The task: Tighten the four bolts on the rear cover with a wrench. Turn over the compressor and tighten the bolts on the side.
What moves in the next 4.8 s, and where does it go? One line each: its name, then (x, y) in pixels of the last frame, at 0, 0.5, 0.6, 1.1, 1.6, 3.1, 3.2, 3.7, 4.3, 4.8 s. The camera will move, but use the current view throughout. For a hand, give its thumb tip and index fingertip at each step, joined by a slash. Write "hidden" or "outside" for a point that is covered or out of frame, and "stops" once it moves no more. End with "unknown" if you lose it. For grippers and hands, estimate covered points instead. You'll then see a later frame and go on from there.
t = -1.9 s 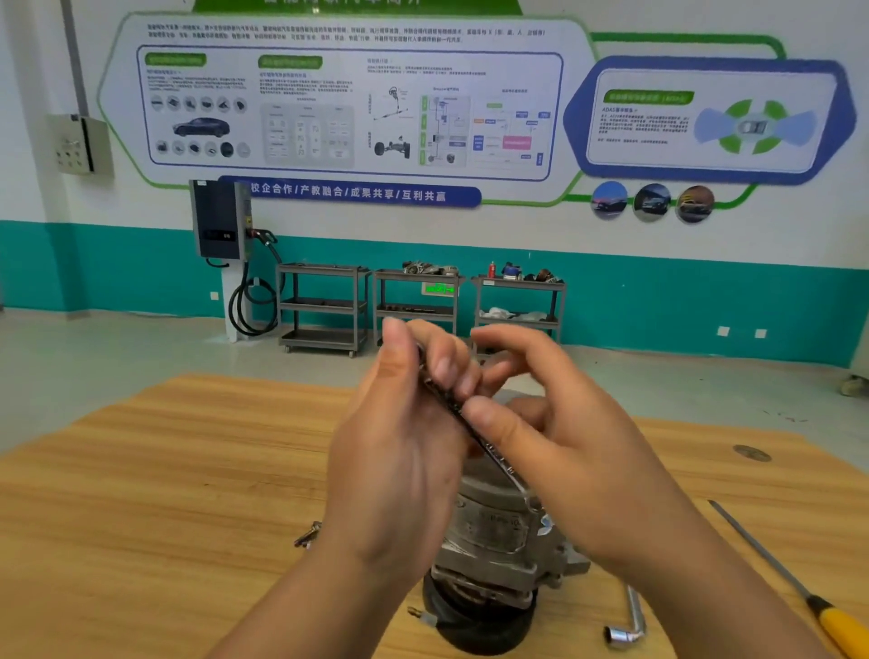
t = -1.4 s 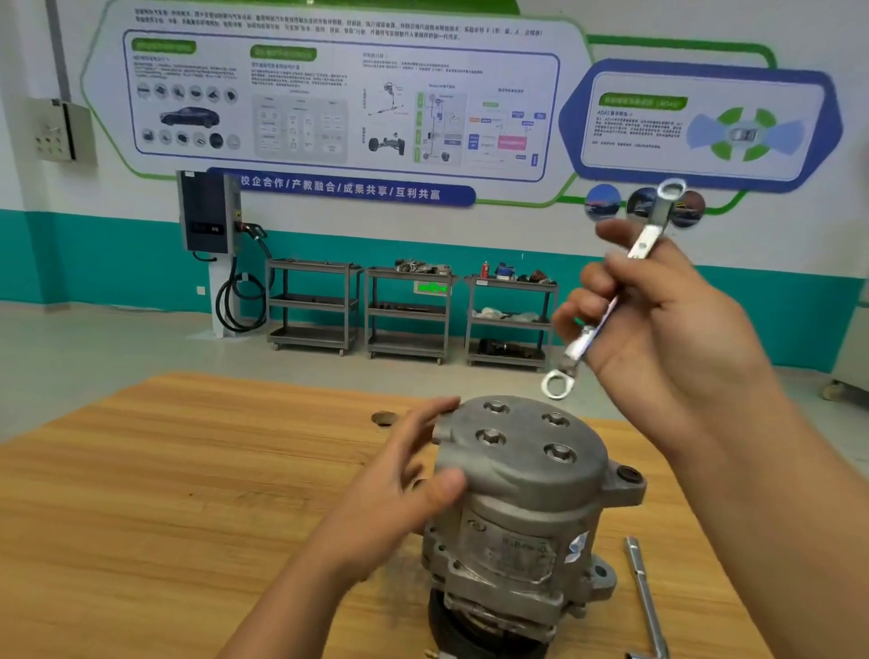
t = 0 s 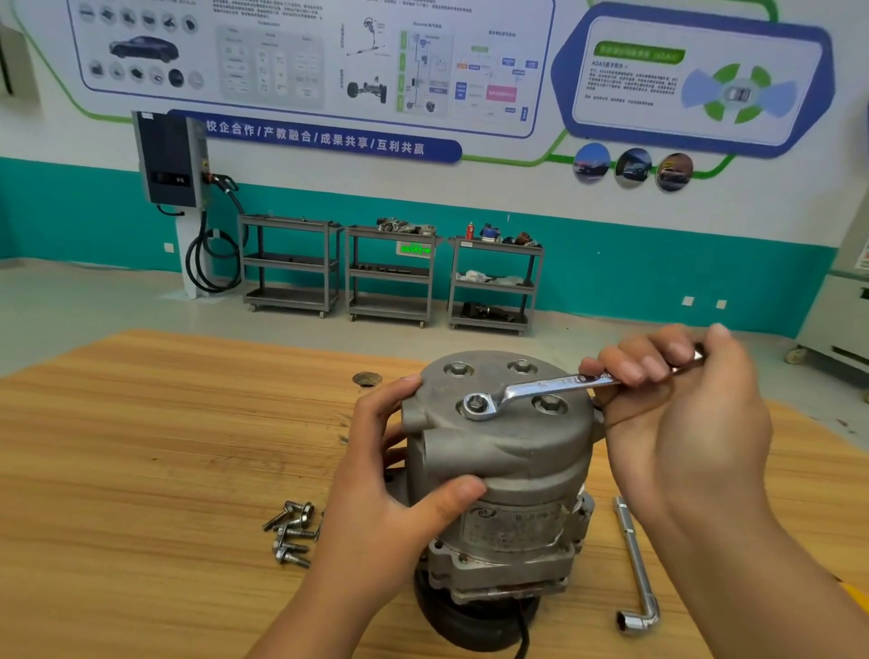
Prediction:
silver double-ended ring wrench: (587, 382) (595, 393) (617, 409) (704, 420) outside (666, 650) stops
gray metal compressor with black pulley: (497, 503) (509, 505) (510, 508) (527, 519) (531, 524) (503, 498) (497, 494) (501, 503) (479, 534) (477, 531)
left hand: (490, 496)/(425, 376) (513, 510)/(445, 387) (523, 514)/(447, 390) (567, 513)/(467, 395) (556, 509)/(471, 389) (497, 569)/(429, 378) (487, 555)/(415, 373) (496, 568)/(419, 379) (457, 525)/(442, 476) (446, 520)/(434, 451)
right hand: (688, 320)/(676, 356) (732, 345)/(684, 374) (755, 378)/(708, 404) unknown

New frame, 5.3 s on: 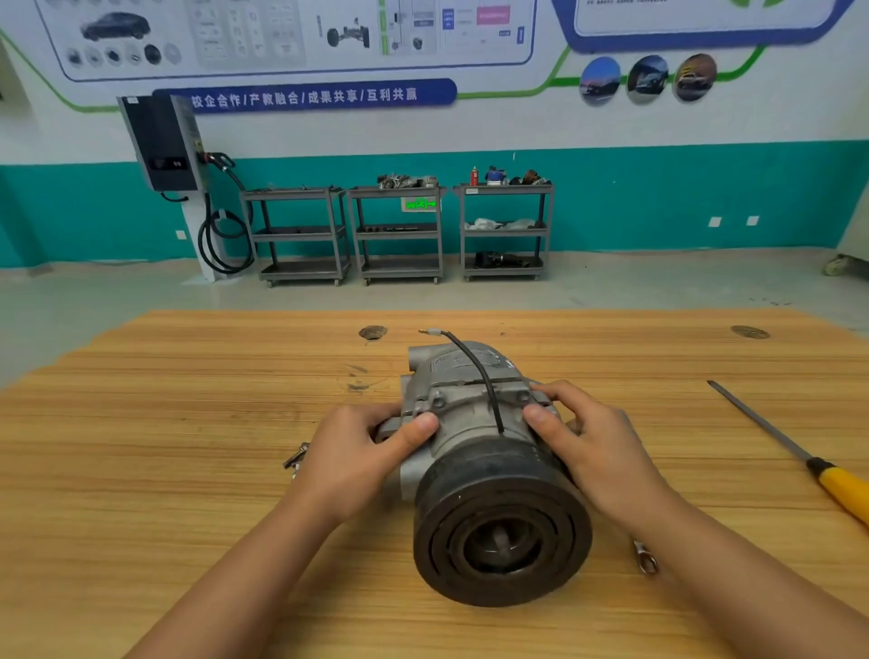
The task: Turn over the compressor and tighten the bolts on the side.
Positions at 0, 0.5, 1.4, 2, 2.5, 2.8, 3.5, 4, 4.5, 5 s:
gray metal compressor with black pulley: (482, 455) (509, 455) (505, 460) (481, 387) (483, 383) stops
left hand: (444, 413)/(435, 423) (442, 389)/(424, 463) (505, 620)/(454, 469) (477, 479)/(444, 401) (472, 351)/(455, 292) (456, 350)/(442, 307) (425, 358)/(431, 327) (424, 353)/(427, 330) (421, 352)/(431, 328) (427, 355)/(441, 337)
right hand: (527, 408)/(517, 393) (567, 383)/(583, 442) (578, 396)/(535, 410) (559, 327)/(509, 343) (543, 356)/(537, 300) (520, 354)/(521, 324) (558, 364)/(540, 343) stops

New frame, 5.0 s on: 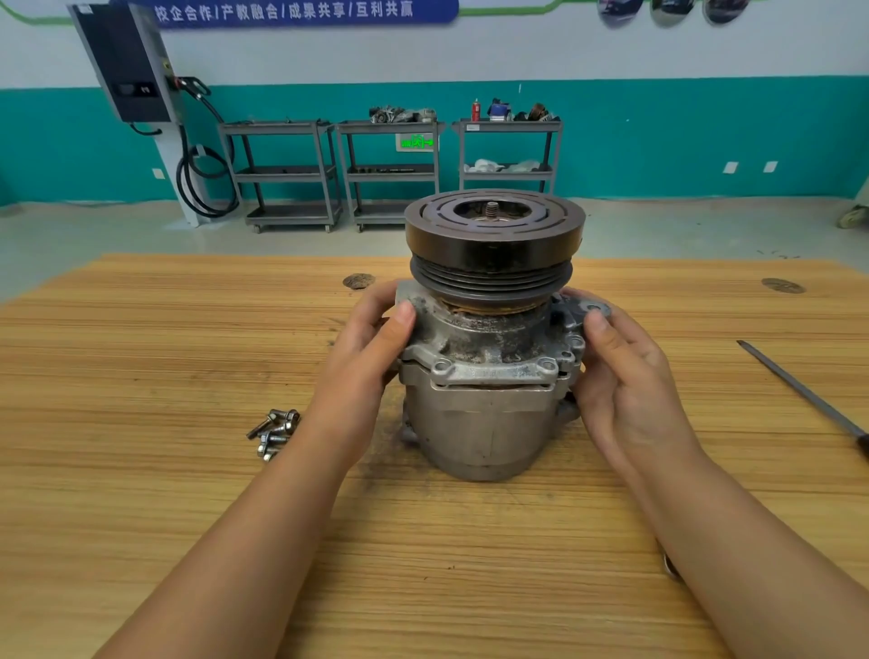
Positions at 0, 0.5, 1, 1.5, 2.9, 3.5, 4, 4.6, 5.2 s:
gray metal compressor with black pulley: (489, 344) (489, 347) (496, 358) stops
small silver bolt: (324, 444) (324, 444) (324, 444) (324, 444) (324, 444) hidden hidden (405, 433) (387, 407)
left hand: (412, 306)/(430, 285) (414, 306)/(437, 294) (453, 373)/(419, 298) (486, 429)/(416, 328) (341, 402)/(317, 386) (373, 412)/(346, 405) (364, 393)/(354, 401) (416, 446)/(415, 397) (383, 404)/(368, 394)
right hand: (582, 314)/(561, 292) (583, 316)/(559, 298) (590, 310)/(584, 283) (589, 315)/(558, 278) (613, 312)/(586, 297) (612, 318)/(581, 301) (605, 313)/(580, 303) (616, 315)/(582, 303) (618, 315)/(583, 300)

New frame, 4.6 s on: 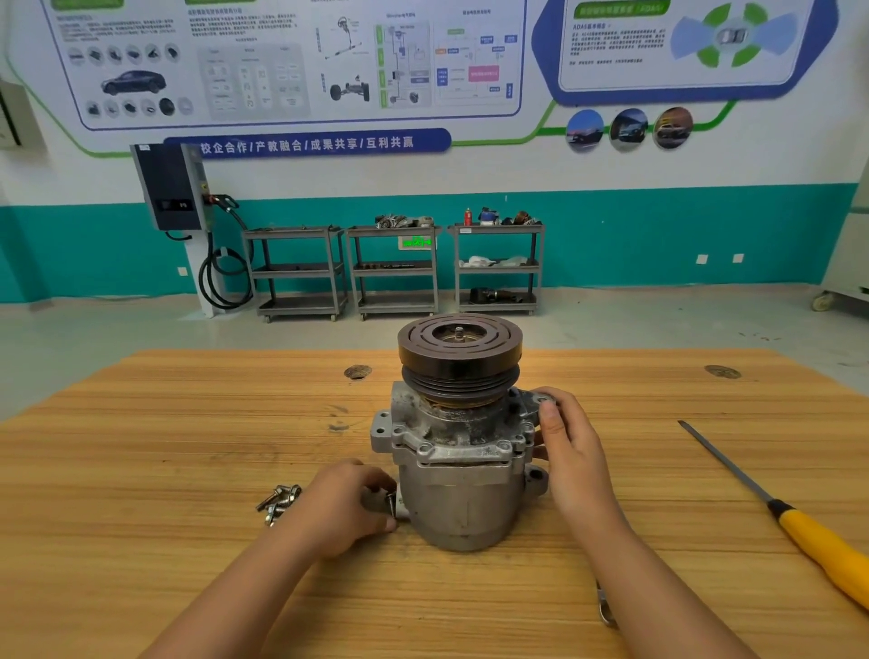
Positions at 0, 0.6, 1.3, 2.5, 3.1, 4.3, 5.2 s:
silver double-ended ring wrench: (603, 602) (603, 602) (603, 602) (603, 602) (600, 487) (572, 398) (547, 514)
small silver bolt: (388, 503) (371, 475) (506, 425) (504, 436) stops
left hand: (399, 516)/(400, 473) (369, 475)/(358, 466) (505, 435)/(498, 406) (509, 482)/(490, 417) (476, 480)/(396, 393) (468, 477)/(383, 399) (478, 473)/(387, 397)
right hand: (543, 402)/(522, 393) (545, 402)/(522, 390) (538, 399)/(522, 391) (590, 506)/(613, 522) (589, 470)/(579, 485) (574, 365)/(566, 366) (542, 453)/(505, 443)

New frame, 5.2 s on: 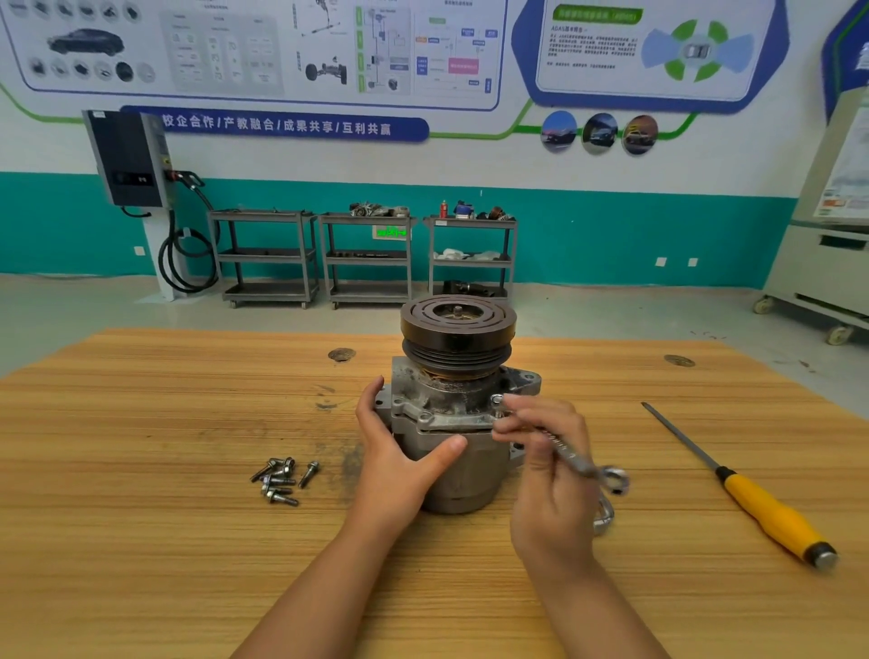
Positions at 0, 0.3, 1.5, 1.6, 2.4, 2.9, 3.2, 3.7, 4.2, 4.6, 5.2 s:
silver double-ended ring wrench: (559, 446) (431, 446) (573, 381) (580, 396) (532, 415) (571, 371) (572, 392) (551, 457) (526, 435) (575, 380) (586, 409)
left hand: (472, 440)/(386, 371) (463, 441)/(385, 372) (466, 446)/(366, 367) stops
right hand: (541, 412)/(507, 404) (440, 425)/(436, 398) (581, 358)/(551, 369) (589, 372)/(552, 379) (497, 390)/(488, 392) (579, 348)/(546, 368) (580, 369)/(549, 384) (516, 404)/(495, 399) (490, 394)/(484, 379) (584, 353)/(551, 368) (579, 378)/(539, 386)

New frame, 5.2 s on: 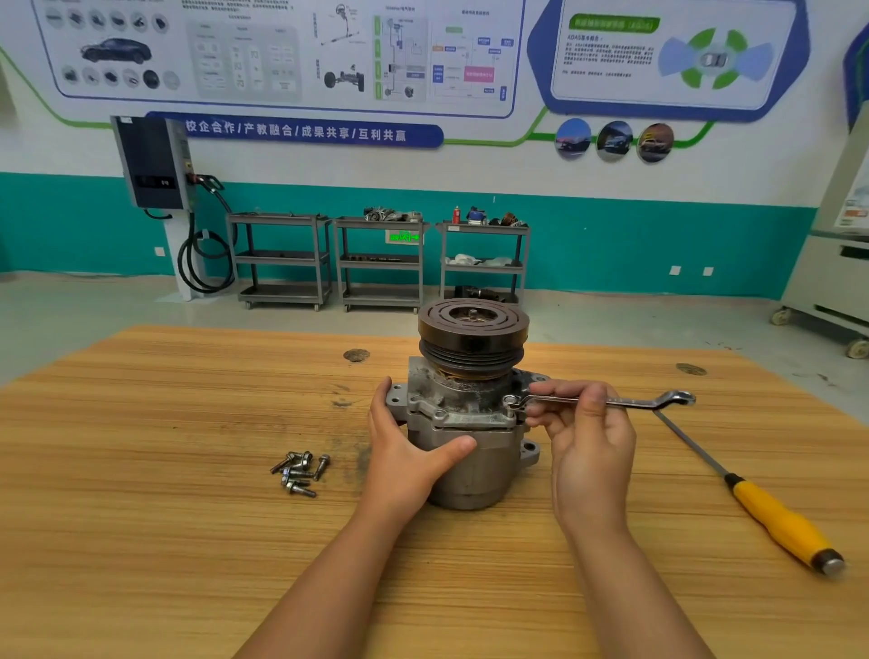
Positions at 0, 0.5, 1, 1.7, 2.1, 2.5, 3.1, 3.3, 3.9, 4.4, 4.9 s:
silver double-ended ring wrench: (597, 401) (530, 442) (502, 392) (580, 382) (587, 427) (445, 422) (584, 367) (576, 382) (569, 437) (444, 421) (587, 372)
right hand: (590, 380)/(551, 388) (495, 414)/(495, 398) (481, 384)/(476, 365) (583, 366)/(562, 374) (583, 407)/(539, 391) (440, 425)/(455, 404) (593, 349)/(564, 360) (590, 365)/(568, 371) (545, 412)/(519, 394) (452, 415)/(453, 403) (589, 358)/(562, 362)

